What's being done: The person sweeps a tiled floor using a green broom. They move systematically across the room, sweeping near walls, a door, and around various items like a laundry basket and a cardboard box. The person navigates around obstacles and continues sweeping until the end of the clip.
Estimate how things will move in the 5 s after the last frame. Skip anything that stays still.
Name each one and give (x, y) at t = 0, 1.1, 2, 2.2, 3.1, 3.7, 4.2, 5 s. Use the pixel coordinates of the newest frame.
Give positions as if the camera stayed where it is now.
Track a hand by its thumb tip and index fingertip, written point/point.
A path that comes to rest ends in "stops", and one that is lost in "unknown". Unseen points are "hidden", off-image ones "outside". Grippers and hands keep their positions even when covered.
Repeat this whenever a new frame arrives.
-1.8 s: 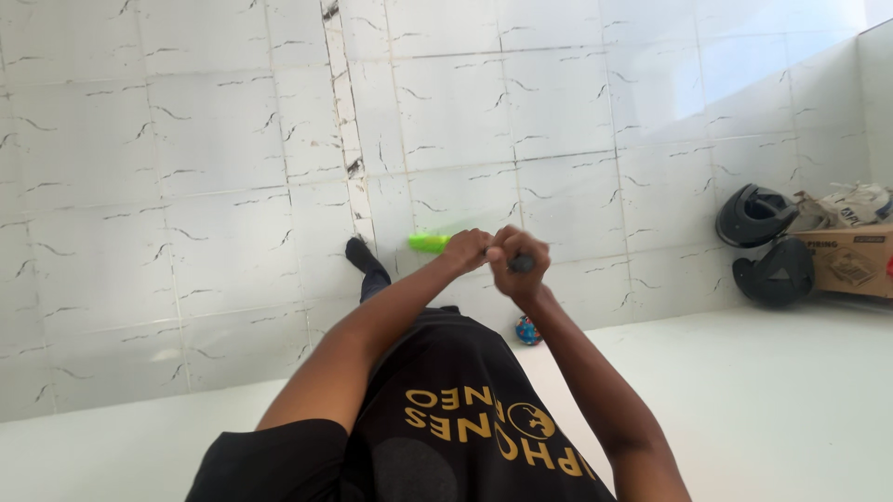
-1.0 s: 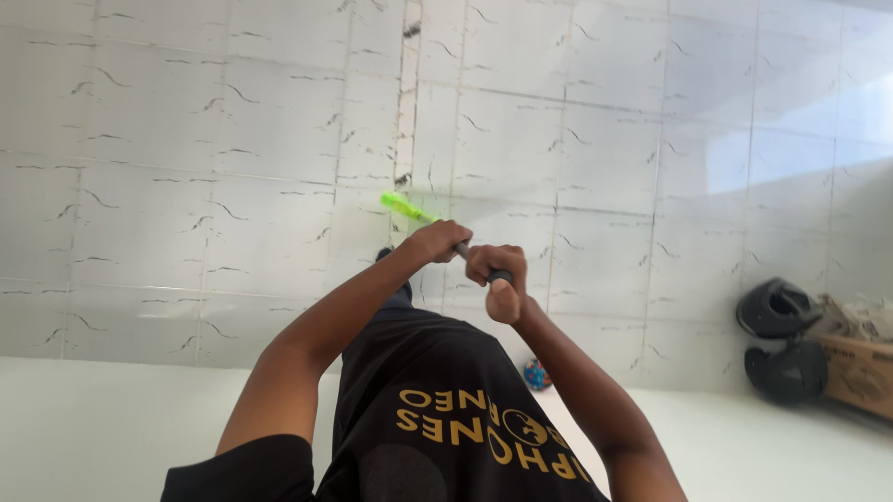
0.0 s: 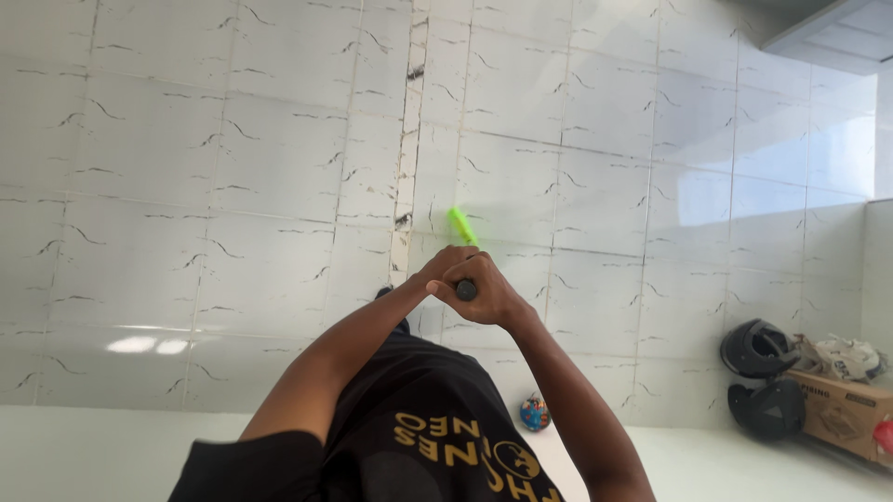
green broom with grey handle: (469, 238) (422, 173) (392, 122) (436, 110) (431, 61) (518, 9) outside outside
left hand: (478, 275)/(475, 268) (456, 205)/(454, 203) (426, 158)/(422, 158) (470, 147)/(465, 152) (439, 121)/(439, 117) (514, 82)/(510, 82) (444, 31)/(440, 33) outside
right hand: (432, 285)/(459, 304) (413, 152)/(428, 177) (440, 95)/(463, 128) (470, 80)/(492, 112) (483, 75)/(500, 101) outside outside outside

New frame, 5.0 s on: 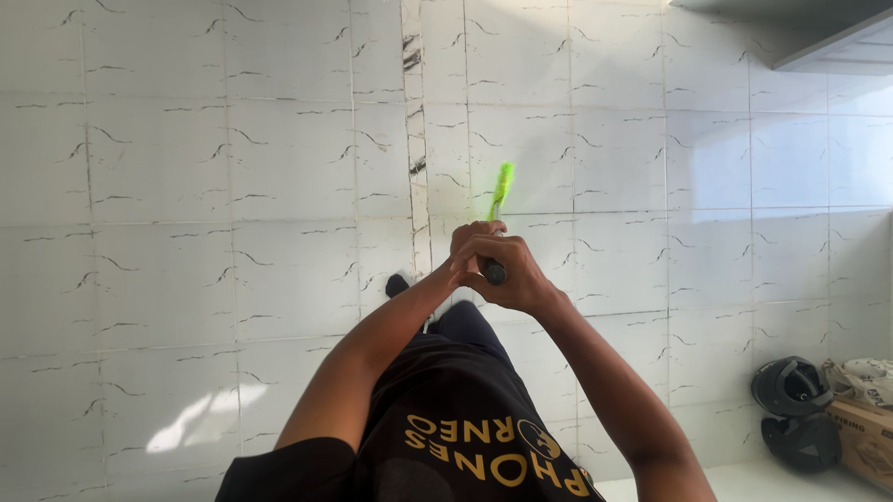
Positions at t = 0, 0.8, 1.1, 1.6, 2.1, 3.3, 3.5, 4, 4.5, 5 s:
green broom with grey handle: (495, 212) (405, 136) (468, 101) (526, 38) (459, 32) outside outside outside outside outside
left hand: (502, 238)/(502, 228) (433, 167)/(427, 165) (496, 139)/(492, 140) (536, 94)/(527, 96) (481, 84)/(476, 84) outside outside outside outside outside
right hand: (456, 282)/(460, 267) (472, 151)/(464, 163) (549, 87)/(544, 100) outside/(570, 30) outside/(566, 43) outside outside outside outside outside

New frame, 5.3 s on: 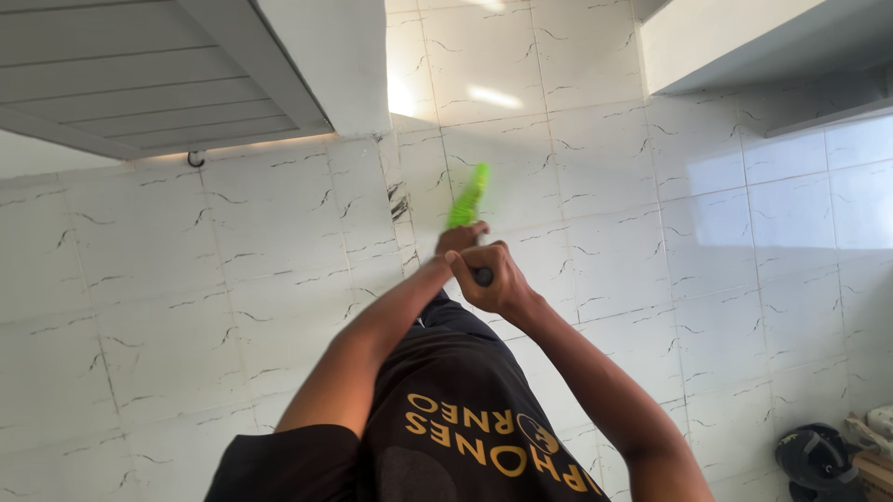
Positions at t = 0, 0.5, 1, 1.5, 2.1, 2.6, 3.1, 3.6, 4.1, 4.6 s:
green broom with grey handle: (467, 215) (491, 169) (458, 115) (546, 142) (521, 45) (523, 38) outside outside outside outside
left hand: (484, 242)/(485, 232) (512, 206)/(518, 199) (460, 155)/(464, 152) (547, 180)/(550, 177) (530, 110)/(528, 104) (516, 102)/(520, 103) (584, 55)/(577, 59) outside outside outside
right hand: (452, 256)/(471, 283) (536, 175)/(546, 214) (491, 168)/(513, 192) (560, 146)/(569, 175) (648, 55)/(638, 107) (582, 18)/(587, 57) outside outside outside outside

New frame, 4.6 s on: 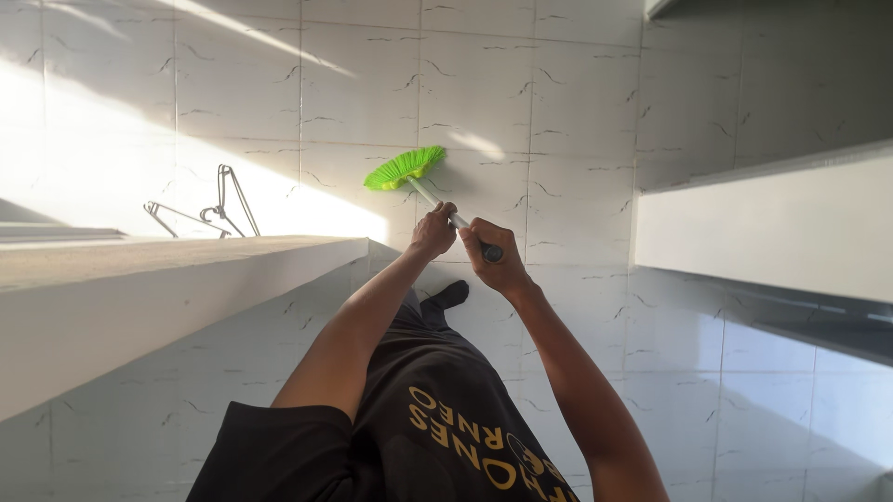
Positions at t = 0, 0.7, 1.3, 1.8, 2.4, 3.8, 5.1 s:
green broom with grey handle: (428, 197) (389, 141) (314, 91) outside outside outside outside
left hand: (454, 223)/(454, 209) (420, 159)/(419, 151) (370, 85)/(367, 76) outside outside outside outside
right hand: (463, 230)/(472, 250) (389, 133)/(408, 147) (301, 8)/(331, 29) outside outside outside outside

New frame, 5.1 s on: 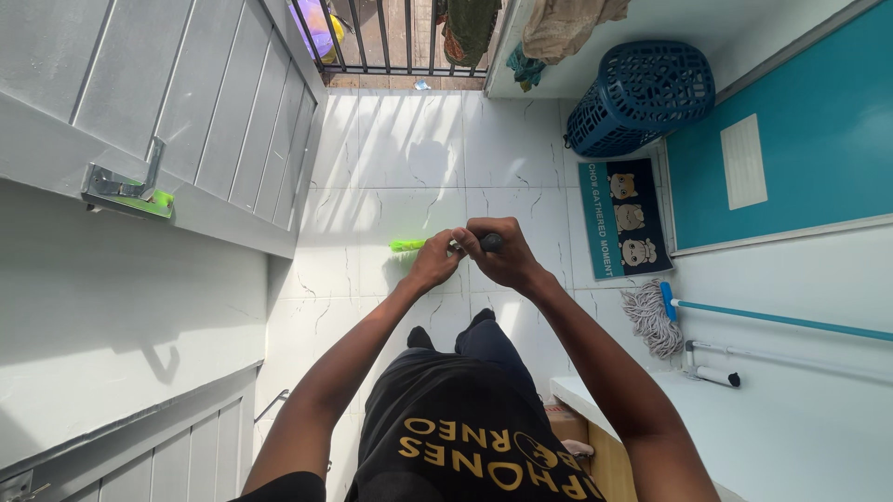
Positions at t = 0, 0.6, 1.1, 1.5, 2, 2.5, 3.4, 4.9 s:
green broom with grey handle: (428, 245) (467, 62) (440, 17) outside outside outside outside outside
left hand: (465, 249)/(463, 238) (478, 66)/(464, 73) outside/(432, 4) outside outside outside outside outside
right hand: (456, 235)/(471, 254) (477, 31)/(481, 31) (455, 36)/(448, 23) (422, 49)/(417, 48) outside (364, 19)/(356, 18) (374, 10)/(364, 12) outside

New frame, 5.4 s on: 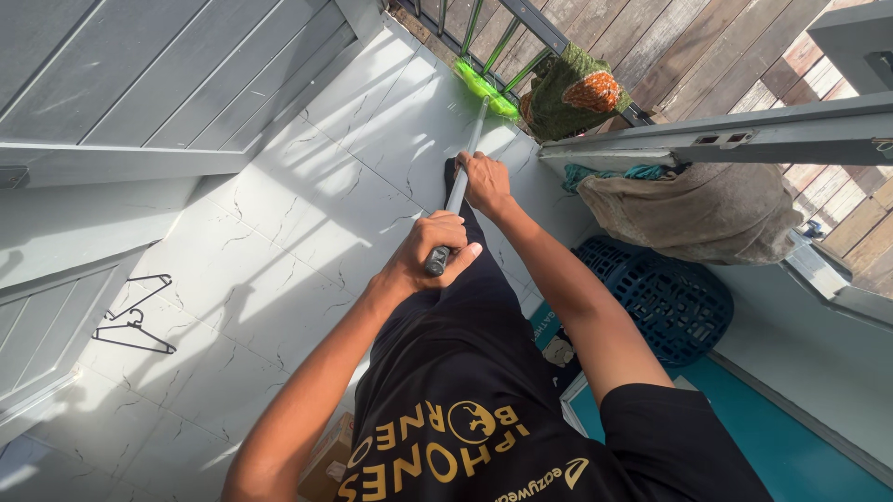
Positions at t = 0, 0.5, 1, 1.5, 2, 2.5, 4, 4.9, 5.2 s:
green broom with grey handle: (473, 145) (438, 173) (439, 179) (475, 184) (453, 218) (544, 251) (501, 343) (484, 379) (521, 375)
left hand: (475, 247)/(451, 259) (462, 266)/(434, 283) (448, 278)/(424, 293) (477, 294)/(452, 308) (493, 304)/(468, 320) (558, 327)/(541, 344) (537, 430)/(532, 448) (520, 483)/(514, 495) (544, 477)/(535, 485)
right hand: (457, 173)/(461, 166) (433, 200)/(432, 191) (427, 205)/(431, 197) (458, 206)/(464, 198) (430, 230)/(439, 228) (507, 257)/(517, 248) (492, 336)/(487, 319) (473, 360)/(478, 351) (510, 356)/(515, 343)

